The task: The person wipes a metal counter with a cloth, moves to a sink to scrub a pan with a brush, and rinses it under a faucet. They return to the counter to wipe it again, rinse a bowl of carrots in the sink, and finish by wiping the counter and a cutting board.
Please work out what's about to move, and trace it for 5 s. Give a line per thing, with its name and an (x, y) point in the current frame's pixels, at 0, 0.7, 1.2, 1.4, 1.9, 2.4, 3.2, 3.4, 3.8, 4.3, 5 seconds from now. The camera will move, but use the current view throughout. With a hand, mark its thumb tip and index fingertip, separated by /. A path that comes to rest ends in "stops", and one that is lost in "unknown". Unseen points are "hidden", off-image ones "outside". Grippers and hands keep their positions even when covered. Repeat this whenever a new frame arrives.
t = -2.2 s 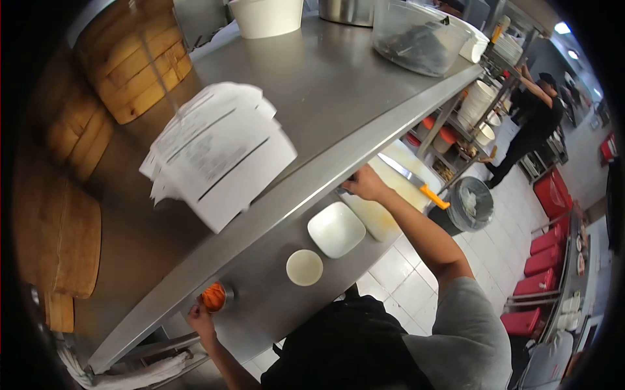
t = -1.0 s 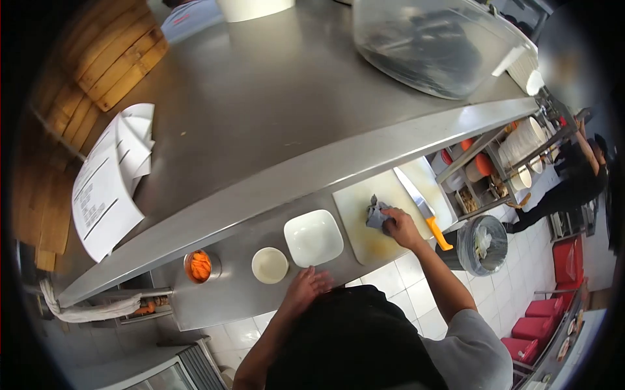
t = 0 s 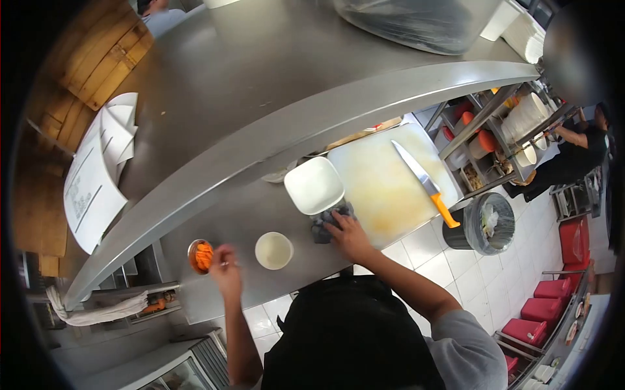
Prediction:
blue-gray cloth: (329, 223) (331, 236) (333, 237) (332, 235) (327, 232) (238, 231) (268, 274) (265, 276) (317, 239) (291, 262) (291, 262)
stack of white square bowls: (314, 185) (314, 185) (314, 185) (314, 185) (314, 185) (314, 185) (314, 185) (314, 185) (314, 185) (315, 188) (342, 252)
small metal bowl of carrots: (202, 256) (232, 229) (269, 203) (271, 202) (268, 209) (268, 209) (268, 209) (268, 209) (268, 209) (268, 207) (298, 196)
white paper cup: (273, 251) (273, 251) (273, 251) (273, 251) (275, 252) (194, 269) (235, 236) stops
left hand: (229, 250)/(230, 244) (217, 222)/(218, 228) (254, 195)/(254, 204) (256, 194)/(256, 204) (261, 249)/(257, 252) (185, 271)/(188, 276) (224, 234)/(224, 240) (227, 234)/(228, 241) (237, 268)/(241, 270) (271, 236)/(261, 214) (295, 214)/(291, 209)
right hand: (337, 234)/(327, 224) (338, 252)/(328, 241) (339, 254)/(329, 242) (340, 253)/(330, 241) (330, 252)/(321, 233) (236, 243)/(224, 232) (275, 286)/(265, 274) (276, 290)/(260, 281) (314, 252)/(312, 237) (322, 193)/(329, 196) (349, 263)/(360, 250)

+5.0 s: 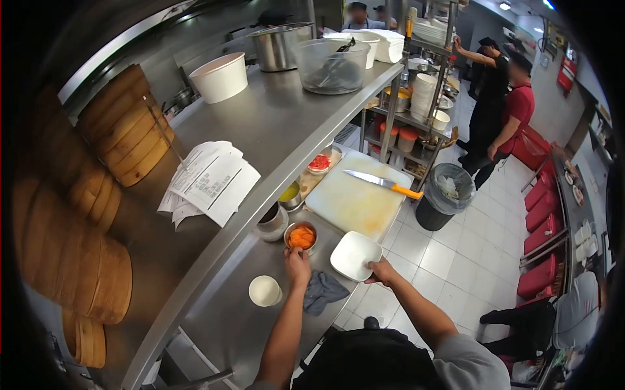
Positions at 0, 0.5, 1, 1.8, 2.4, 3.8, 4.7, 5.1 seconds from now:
blue-gray cloth: (323, 292) (323, 292) (323, 292) (339, 247) (342, 265) (365, 334) (371, 337) (376, 226)
stack of white square bowls: (355, 256) (346, 256) (300, 251) stops
small metal bowl of carrots: (301, 237) (306, 217) stops
left hand: (305, 250)/(301, 248) (306, 229)/(299, 221) (255, 302)/(243, 297) (265, 321)/(254, 314) (274, 321)/(259, 317) (313, 388)/(311, 383) (343, 361)/(343, 351) (347, 315)/(347, 310)
right hand: (365, 262)/(367, 252) (357, 262)/(356, 252) (309, 257)/(309, 251) (349, 251)/(344, 242) (351, 272)/(343, 267) (367, 334)/(363, 333) (375, 320)/(371, 325) (378, 213)/(368, 209)

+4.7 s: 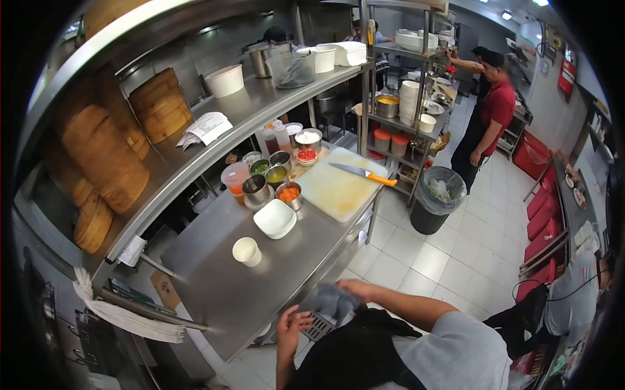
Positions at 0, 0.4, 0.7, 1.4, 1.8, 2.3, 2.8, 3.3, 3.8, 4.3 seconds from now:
blue-gray cloth: (332, 302) (341, 199) (297, 161) hidden hidden hidden hidden hidden hidden hidden
left hand: (296, 312)/(299, 304) (309, 274)/(311, 271) (328, 258)/(328, 260) (334, 206)/(334, 207) (342, 212)/(341, 214) (344, 221)/(342, 224) (345, 229)/(342, 231) (344, 234)/(342, 236) (343, 235)/(340, 237) (343, 239)/(339, 243)
right hand: (336, 284)/(332, 288) (342, 187)/(335, 184) (302, 165)/(299, 163) (324, 158)/(324, 160) (330, 156)/(328, 154) (351, 148)/(350, 146) (358, 148)/(358, 146) (347, 148)/(346, 145) (334, 145)/(332, 141) (339, 139)/(341, 139)

